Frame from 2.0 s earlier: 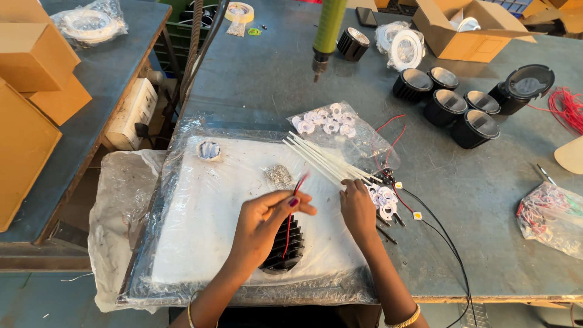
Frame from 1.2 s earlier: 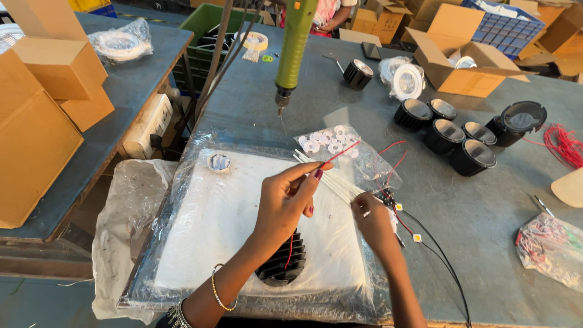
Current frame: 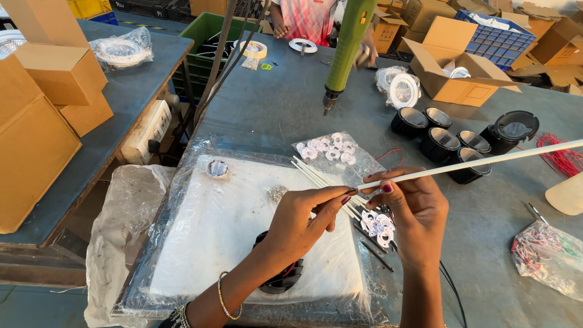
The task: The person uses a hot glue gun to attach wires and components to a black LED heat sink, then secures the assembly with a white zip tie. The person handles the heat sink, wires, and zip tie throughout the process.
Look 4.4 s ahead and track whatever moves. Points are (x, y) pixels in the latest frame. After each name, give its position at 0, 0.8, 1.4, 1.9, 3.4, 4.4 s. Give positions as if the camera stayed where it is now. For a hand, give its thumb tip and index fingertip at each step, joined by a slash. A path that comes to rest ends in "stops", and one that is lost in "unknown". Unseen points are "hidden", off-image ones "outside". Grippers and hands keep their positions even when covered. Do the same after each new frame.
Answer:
black finned LED heat sink: (282, 272) (282, 272) (282, 272) (293, 258) (294, 266) (300, 268)
long white sleeve tube: (474, 164) (461, 178) (396, 170) (387, 215) (400, 248) (393, 282)
red and black lead wire: (350, 191) (324, 211) (316, 252) (307, 283) hidden hidden
left hand: (342, 201)/(351, 191) (343, 231)/(336, 175) (321, 265)/(315, 263) (312, 301)/(303, 244) (313, 313)/(292, 239) (319, 315)/(296, 240)
right hand: (387, 182)/(385, 176) (360, 202)/(355, 193) (332, 246)/(326, 236) (330, 276)/(321, 268) (320, 290)/(327, 284) (336, 294)/(334, 283)

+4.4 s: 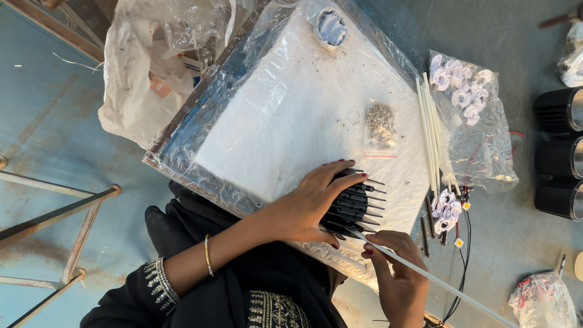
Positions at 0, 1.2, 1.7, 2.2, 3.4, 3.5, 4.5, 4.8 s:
black finned LED heat sink: (348, 206) (358, 232) (349, 229) (345, 229) (320, 224) (316, 222) (328, 231) (338, 216)
long white sleeve tube: (437, 282) (382, 156) (397, 171) (395, 171) (383, 195) (382, 195) (400, 201) (410, 204)
red and black lead wire: hidden (402, 103) (428, 132) (430, 136) (433, 205) (433, 208) (465, 216) (465, 220)
left hand: (339, 251)/(362, 177) (359, 212)/(366, 181) (349, 208)/(361, 184) (332, 229)/(355, 182) (320, 211)/(335, 187) (313, 209)/(329, 186) (327, 218)/(336, 198) (333, 206)/(344, 194)
right hand: (366, 247)/(370, 236) (393, 241)/(400, 202) (371, 239)/(392, 203) (373, 239)/(393, 204) (391, 196)/(378, 173) (406, 199)/(397, 176) (458, 209)/(457, 209) (468, 220)/(466, 215)

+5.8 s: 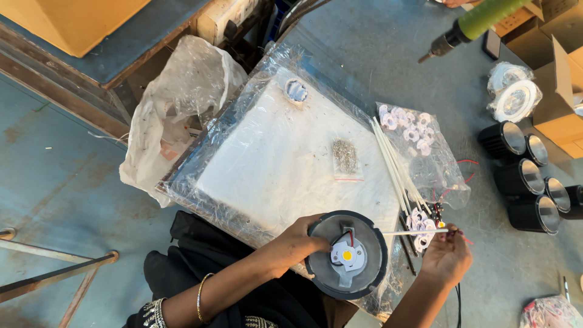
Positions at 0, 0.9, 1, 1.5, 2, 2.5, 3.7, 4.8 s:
black finned LED heat sink: (346, 255) (332, 258) (323, 255) (286, 238) (286, 226) (313, 222) (318, 227) (329, 232)
long white sleeve tube: (413, 232) (405, 243) (405, 247) (390, 270) (342, 287) (351, 297) (311, 262) (329, 258)
red and black lead wire: (461, 235) (456, 245) (460, 249) (470, 312) hidden hidden hidden hidden
left hand: (330, 248)/(342, 229) (327, 244)/(336, 230) (319, 240)/(328, 230) (291, 218)/(316, 216) (289, 218)/(311, 213) (298, 218)/(308, 213) (306, 267)/(330, 223) (318, 269)/(342, 231)
right hand: (460, 234)/(459, 233) (463, 245)/(459, 244) (472, 253)/(456, 249) (353, 247)/(343, 236) (321, 260)/(328, 230) (299, 257)/(356, 227) (423, 218)/(423, 205) (359, 230)/(366, 219)

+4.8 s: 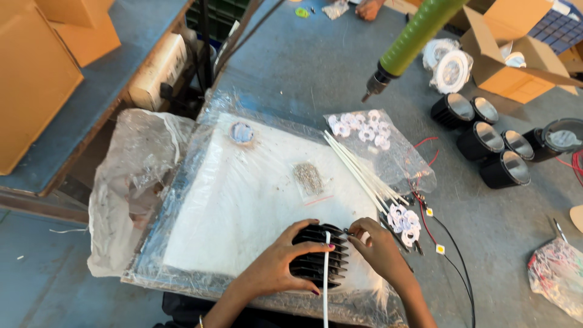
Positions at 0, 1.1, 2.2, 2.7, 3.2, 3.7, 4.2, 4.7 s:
long white sleeve tube: (325, 282) (332, 295) (334, 296) (335, 298) (334, 302) (326, 298) stops
green electric screwdriver: (414, 38) (447, 186) (444, 184) (442, 184) (429, 173) (473, 126) (432, 60) (432, 60)
right hand: (351, 240)/(353, 227) (399, 199)/(405, 191) (382, 200)/(390, 192) (377, 201)/(383, 193) (362, 198)/(369, 190) (413, 149)/(414, 144) (355, 227)/(353, 214) (349, 238)/(346, 228)

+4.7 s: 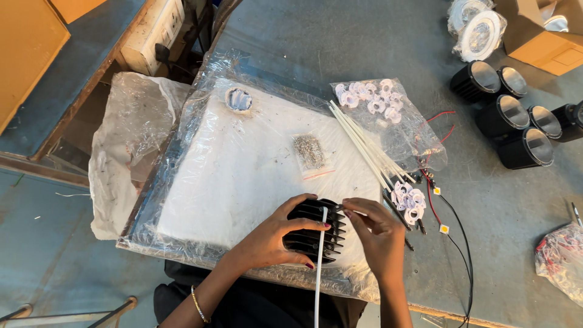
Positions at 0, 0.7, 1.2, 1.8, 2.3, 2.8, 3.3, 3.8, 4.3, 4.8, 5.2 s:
long white sleeve tube: (319, 269) (322, 271) (325, 268) (330, 247) (332, 268) (331, 270) (328, 272) (329, 274) (330, 276) (332, 274) (331, 269)
green electric screwdriver: (458, 19) (458, 19) (458, 19) (458, 19) outside (491, 167) (478, 174) (477, 180) (474, 177) (468, 164) (465, 151)
left hand: (312, 271)/(326, 229) (315, 273)/(329, 231) (327, 212)/(333, 205) (334, 208)/(335, 204) (336, 210)/(337, 206) (335, 215)/(337, 210) (336, 216)/(337, 211) (336, 217)/(337, 212) (336, 216)/(337, 211) (334, 215)/(336, 209) (328, 213)/(336, 204)
right hand: (349, 214)/(347, 204) (341, 217)/(334, 206) (343, 225)/(334, 214) outside outside (512, 194)/(423, 172) (479, 205)/(406, 179) (496, 215)/(414, 187) (484, 213)/(402, 180) (467, 201)/(394, 177) (465, 187)/(390, 167)

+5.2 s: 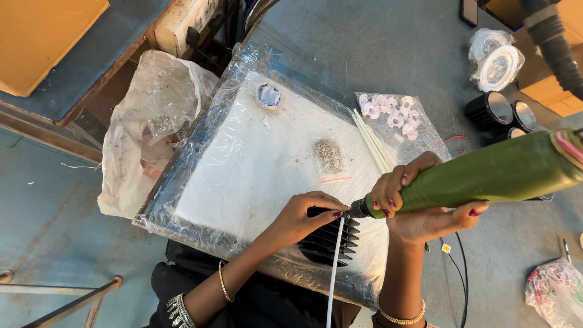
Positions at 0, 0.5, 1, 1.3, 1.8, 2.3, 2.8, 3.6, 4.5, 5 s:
long white sleeve tube: (333, 273) (333, 276) (335, 279) (336, 279) (335, 282) (337, 283) (339, 284) (341, 281) stops
green electric screwdriver: (478, 177) (471, 172) (461, 170) (485, 190) (482, 195) (475, 192) (474, 198) (481, 190) (476, 195) (478, 206)
left hand: (337, 218)/(345, 211) (338, 222)/(344, 207) (324, 275)/(331, 205) (324, 275)/(330, 204) (324, 277)/(331, 206) (326, 279)/(331, 206) (327, 282)/(333, 208) (327, 276)/(335, 206) (330, 279)/(338, 209) (329, 280)/(340, 209)
right hand: (489, 211)/(410, 182) (446, 193)/(404, 178) (384, 178)/(397, 173) (417, 185)/(426, 182) (419, 190)/(423, 189) (409, 187)/(416, 184) (406, 194)/(412, 188) (480, 214)/(439, 166) (506, 223)/(436, 188) (496, 244)/(433, 186)

